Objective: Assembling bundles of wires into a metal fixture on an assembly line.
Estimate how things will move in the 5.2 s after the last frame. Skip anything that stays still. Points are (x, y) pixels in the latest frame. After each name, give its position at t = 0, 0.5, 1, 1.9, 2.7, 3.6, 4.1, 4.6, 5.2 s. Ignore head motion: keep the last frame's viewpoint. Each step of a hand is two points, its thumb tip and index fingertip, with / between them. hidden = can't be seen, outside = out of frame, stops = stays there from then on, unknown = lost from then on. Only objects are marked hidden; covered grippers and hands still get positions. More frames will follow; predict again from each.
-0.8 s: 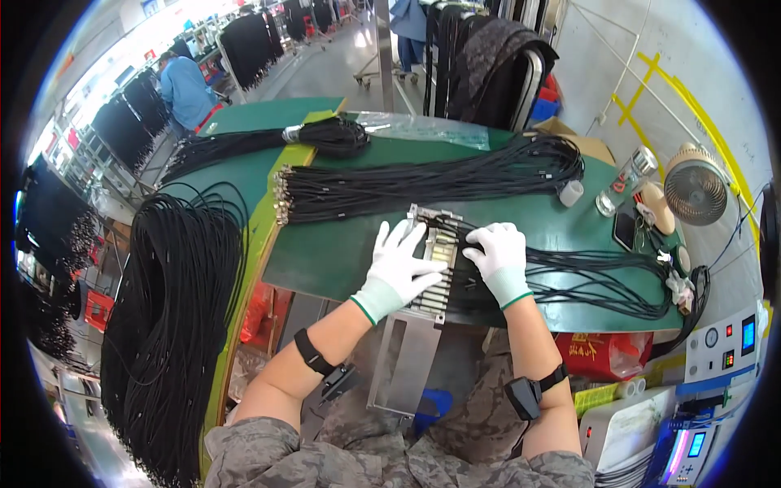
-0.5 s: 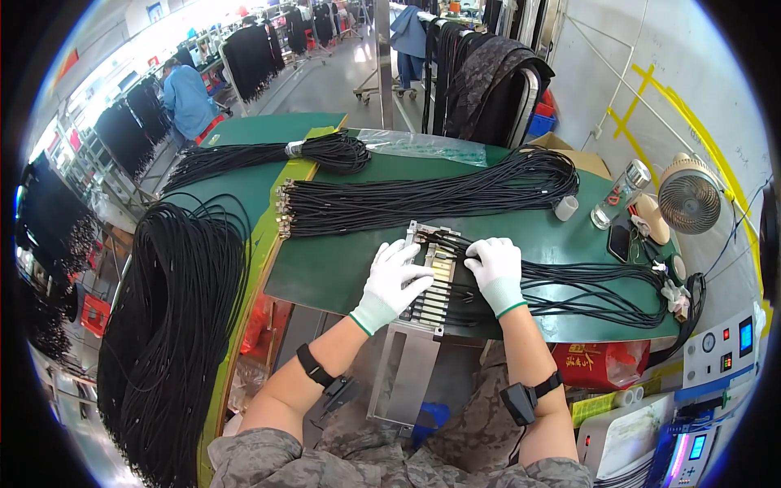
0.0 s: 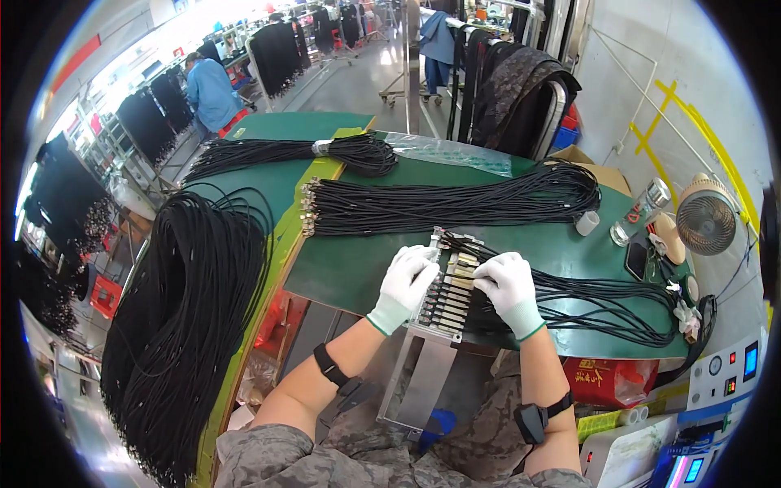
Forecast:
black cable with metal connector: hidden hidden hidden hidden hidden (479, 262) (473, 271) (468, 280) (473, 274)
left hand: (435, 272)/(432, 271) (428, 270)/(425, 268) (422, 259)/(424, 256) (434, 268)/(429, 256) (423, 263)/(423, 260) (445, 281)/(442, 270) (429, 266)/(427, 269) (425, 266)/(424, 264) (421, 257)/(423, 249)

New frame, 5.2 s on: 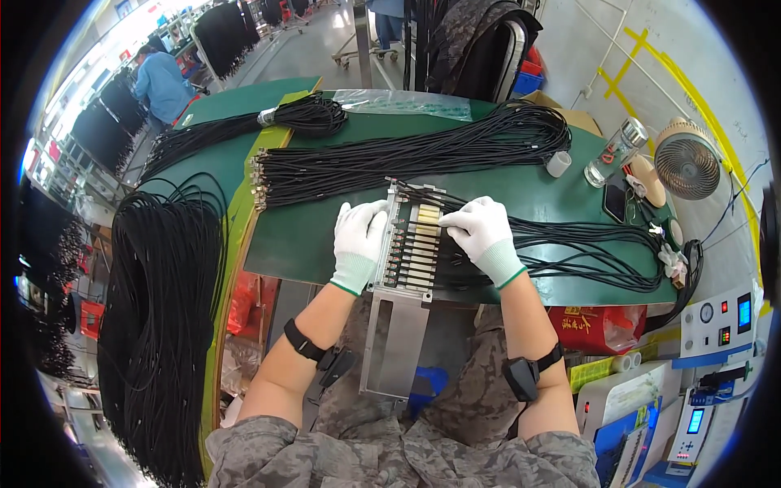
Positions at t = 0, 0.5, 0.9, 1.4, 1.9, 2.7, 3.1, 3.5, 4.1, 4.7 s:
black cable with metal connector: hidden hidden (451, 203) (457, 214) (442, 216) (441, 224) hidden hidden hidden hidden
black cable with metal connector: hidden hidden hidden hidden hidden hidden (451, 204) (466, 203) (422, 220) (417, 216)
left hand: (380, 214)/(382, 205) (393, 221)/(395, 208) (420, 240)/(422, 223) (387, 211)/(384, 210) (381, 211)/(381, 206) (396, 216)/(397, 206) (421, 238)/(423, 219) (398, 215)/(394, 211) (405, 222)/(401, 218) (402, 219)/(398, 217)
right hand: (453, 227)/(445, 222) (451, 231)/(445, 226) (458, 203)/(462, 199) (458, 215)/(463, 209) (445, 223)/(448, 216) (447, 225)/(448, 221) (454, 206)/(459, 202) (467, 196)/(471, 195) (422, 229)/(427, 221) (410, 229)/(418, 223)

